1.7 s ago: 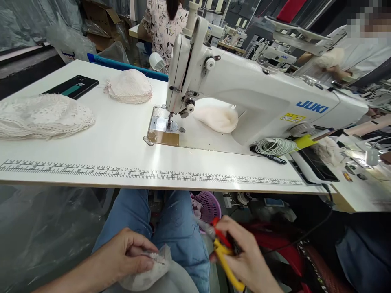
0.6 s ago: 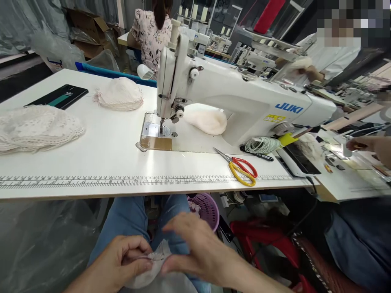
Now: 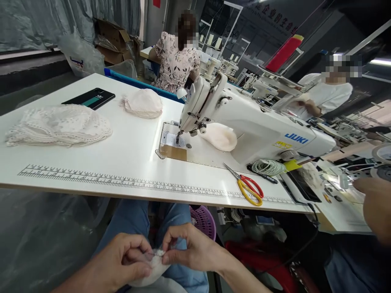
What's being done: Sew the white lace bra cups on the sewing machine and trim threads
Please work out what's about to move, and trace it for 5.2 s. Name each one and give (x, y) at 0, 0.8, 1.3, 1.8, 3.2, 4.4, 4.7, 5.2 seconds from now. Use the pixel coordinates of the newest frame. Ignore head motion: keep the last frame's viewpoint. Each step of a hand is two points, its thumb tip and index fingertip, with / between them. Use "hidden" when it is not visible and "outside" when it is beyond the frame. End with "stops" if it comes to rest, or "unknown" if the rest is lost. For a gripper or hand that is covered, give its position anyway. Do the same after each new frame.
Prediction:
white lace bra cup: (152, 269) (139, 255) (110, 141) (146, 104) (144, 101) stops
left hand: (155, 267)/(148, 265) (122, 274)/(121, 267) unknown
right hand: (156, 269)/(161, 258) (130, 257)/(140, 252) (126, 92)/(133, 106) unknown

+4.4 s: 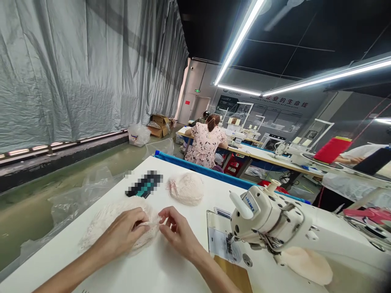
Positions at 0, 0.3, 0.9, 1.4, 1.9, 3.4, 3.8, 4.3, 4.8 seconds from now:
left hand: (147, 224)/(142, 232) (147, 222)/(141, 228) (144, 218)/(140, 222) (153, 221)/(151, 208) unknown
right hand: (162, 227)/(159, 219) (157, 227)/(152, 222) (160, 226)/(147, 218) (153, 215)/(154, 218) unknown

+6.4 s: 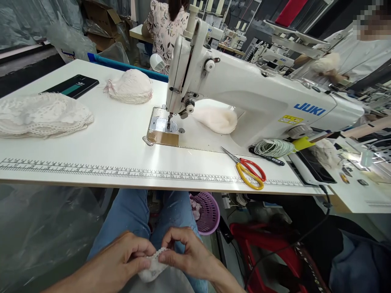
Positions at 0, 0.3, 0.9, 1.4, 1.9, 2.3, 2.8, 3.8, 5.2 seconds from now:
red and yellow scissors: (246, 168) (246, 168) (246, 168) (246, 168) (245, 169) (236, 235) (197, 260) (195, 260) (196, 263)
white lace bra cup: (153, 265) (153, 255) (160, 263) (171, 253) (171, 254) (172, 254) (166, 257) (165, 260) (166, 262)
left hand: (149, 258)/(150, 272) (158, 264)/(161, 242) (171, 256)/(161, 261) (177, 253)/(164, 261) unknown
right hand: (157, 260)/(163, 256) (155, 255)/(159, 255) (166, 260)/(171, 255) (180, 259)/(179, 258) (246, 170)/(246, 169) (226, 245)/(227, 213) outside/(196, 253) (205, 285)/(193, 257) (198, 289)/(193, 259)

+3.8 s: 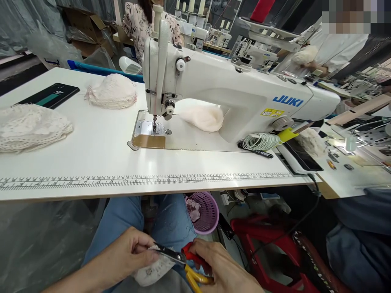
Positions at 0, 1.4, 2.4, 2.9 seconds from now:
red and yellow scissors: (188, 264) (189, 267) (191, 265) (237, 197)
left hand: (166, 253)/(152, 268) (164, 255)/(159, 270) (165, 248)/(161, 264) (164, 246)/(165, 251)
right hand: (200, 288)/(186, 260) outside/(187, 262) (193, 288)/(189, 261) (234, 203)/(233, 194)

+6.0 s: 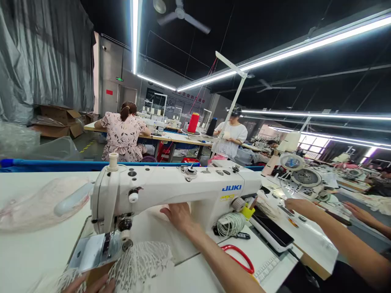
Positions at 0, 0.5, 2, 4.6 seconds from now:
sheer mesh lining piece: hidden (159, 215) outside (146, 273)

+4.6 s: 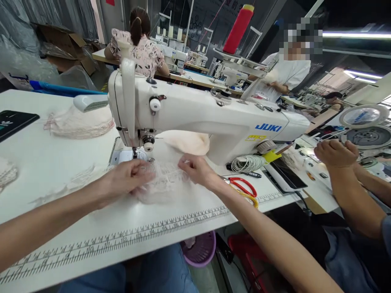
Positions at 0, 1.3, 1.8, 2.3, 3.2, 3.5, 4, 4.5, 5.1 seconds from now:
white lace bra cup: (76, 183) (76, 183) (76, 183) (76, 183) (76, 183) (76, 183) (98, 179) (112, 185) (123, 184)
white lace bra cup: (166, 182) (166, 182) (166, 182) (166, 182) (166, 182) (166, 182) (162, 169) (186, 167) (186, 167)
sheer mesh lining piece: (168, 179) (181, 168) (181, 168) (181, 168) (181, 168) (181, 168) (182, 167) (191, 170) (191, 170)
sheer mesh lining piece: hidden hidden (186, 144) (225, 186) outside (89, 251) (87, 190) (108, 198) (122, 194)

